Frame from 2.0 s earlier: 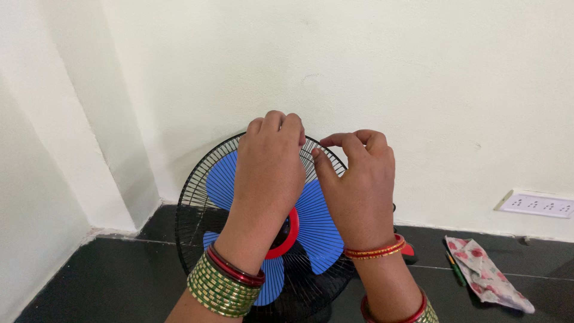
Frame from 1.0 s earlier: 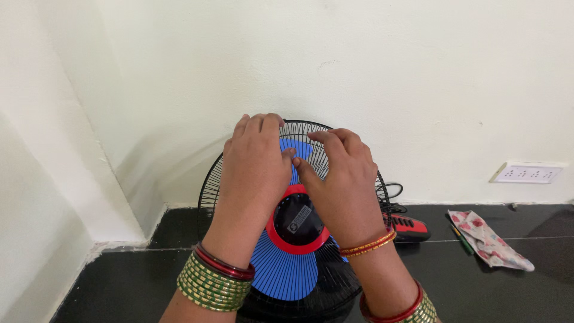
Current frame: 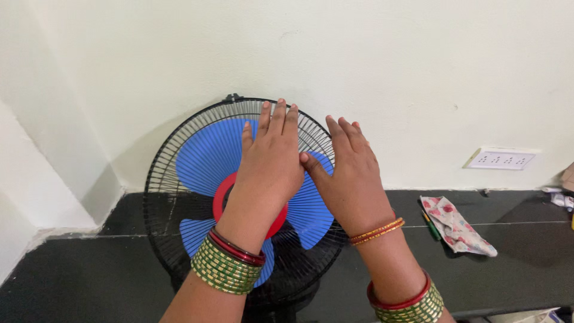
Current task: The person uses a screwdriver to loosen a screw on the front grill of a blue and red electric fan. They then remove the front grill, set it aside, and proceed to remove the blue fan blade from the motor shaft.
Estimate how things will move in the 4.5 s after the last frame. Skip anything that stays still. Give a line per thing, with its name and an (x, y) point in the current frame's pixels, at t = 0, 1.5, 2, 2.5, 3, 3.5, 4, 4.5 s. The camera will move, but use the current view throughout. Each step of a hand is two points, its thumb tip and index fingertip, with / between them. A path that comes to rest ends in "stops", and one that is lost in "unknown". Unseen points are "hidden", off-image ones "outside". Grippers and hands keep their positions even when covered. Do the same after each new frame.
left hand: (298, 154)/(289, 107) (354, 174)/(351, 143) (356, 192)/(349, 164) (358, 192)/(353, 162) (362, 171)/(359, 140) (355, 160)/(357, 125) (346, 149)/(347, 109) (328, 131)/(328, 93)
right hand: (304, 156)/(333, 117) (356, 175)/(371, 148) (352, 192)/(368, 166) (357, 192)/(372, 166) (362, 172)/(380, 143) (361, 163)/(377, 132) (353, 149)/(371, 120) (340, 137)/(357, 110)

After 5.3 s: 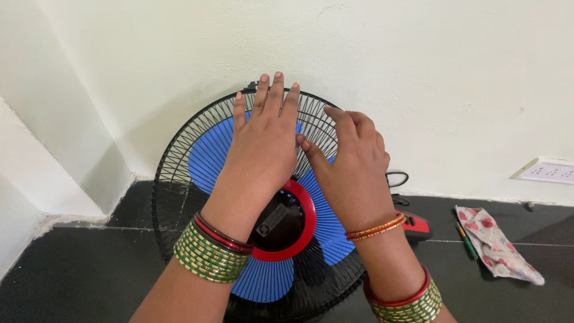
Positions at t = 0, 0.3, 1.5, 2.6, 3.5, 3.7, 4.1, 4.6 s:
left hand: (296, 133)/(293, 84) (274, 136)/(266, 87) (264, 163)/(255, 114) (356, 168)/(357, 117) (437, 168)/(445, 115) (437, 169)/(445, 121) (425, 178)/(430, 134) (424, 183)/(426, 144)
right hand: (301, 144)/(330, 110) (279, 142)/(303, 104) (268, 169)/(283, 130) (368, 176)/(391, 136) (458, 173)/(483, 136) (458, 177)/(480, 141) (444, 182)/(459, 154) (434, 187)/(449, 164)

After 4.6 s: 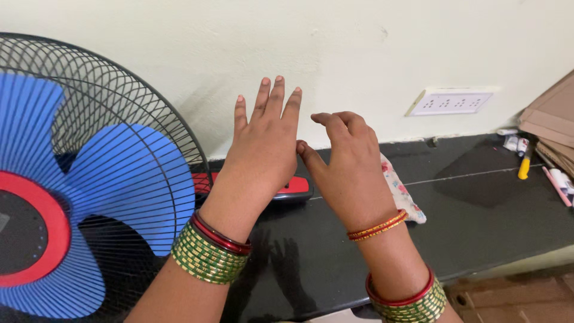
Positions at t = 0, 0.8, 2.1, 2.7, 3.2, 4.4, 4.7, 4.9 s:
green and orange screwdriver: (367, 203) (367, 203) (367, 203) (363, 213) (373, 207) (374, 186) (389, 153) (392, 156)
left hand: (296, 141)/(295, 90) (308, 153)/(311, 107) (349, 195)/(346, 195) (350, 198)/(348, 199) (353, 186)/(347, 182) (373, 129)/(368, 136) (376, 108)/(365, 112) (370, 95)/(349, 105)
right hand: (301, 146)/(317, 115) (319, 156)/(327, 132) (363, 191)/(359, 185) (353, 197)/(354, 192) (354, 192)/(358, 190) (361, 150)/(375, 149) (362, 144)/(381, 147) (353, 136)/(381, 140)

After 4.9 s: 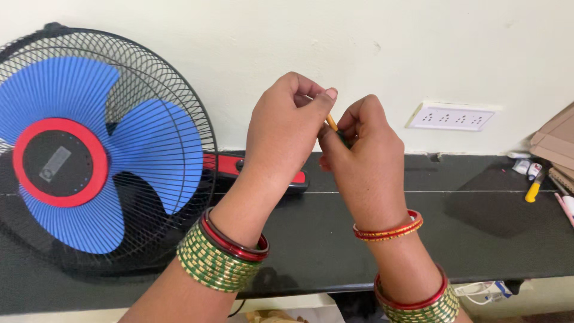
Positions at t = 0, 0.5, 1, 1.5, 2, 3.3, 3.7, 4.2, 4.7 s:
green and orange screwdriver: (337, 131) (294, 128) (255, 71) (185, 69) (69, 6) outside outside outside (79, 1)
left hand: (332, 89)/(321, 100) (291, 74)/(287, 100) (248, 10)/(255, 51) (171, 37)/(186, 55) outside outside (43, 5)/(63, 17) outside/(67, 17) outside/(70, 16)
right hand: (322, 124)/(345, 128) (288, 128)/(291, 118) (271, 80)/(253, 78) (195, 75)/(187, 76) (86, 14)/(104, 8) outside outside (94, 0)/(91, 4) (98, 6)/(94, 8)

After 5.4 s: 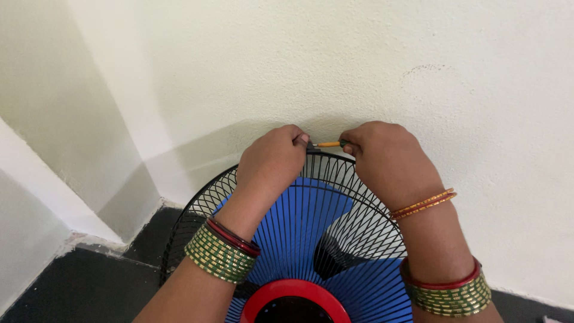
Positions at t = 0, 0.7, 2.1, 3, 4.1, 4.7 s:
right hand: (349, 145)/(344, 144) (342, 151)/(339, 138) (338, 141)/(342, 142) (334, 150)/(334, 143) (340, 154)/(340, 142) (340, 131)/(344, 141)

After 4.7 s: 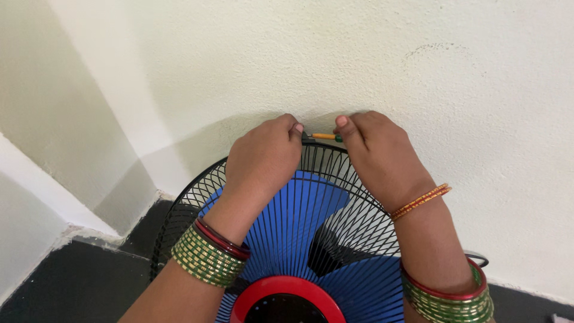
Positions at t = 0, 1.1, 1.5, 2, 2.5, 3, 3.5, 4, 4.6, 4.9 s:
right hand: (339, 118)/(343, 130) (340, 141)/(335, 136) (342, 122)/(351, 134) (340, 141)/(342, 134) (339, 132)/(342, 134) (335, 143)/(336, 137) (336, 143)/(336, 134) (335, 143)/(336, 136) (340, 125)/(347, 141) (334, 139)/(343, 139)

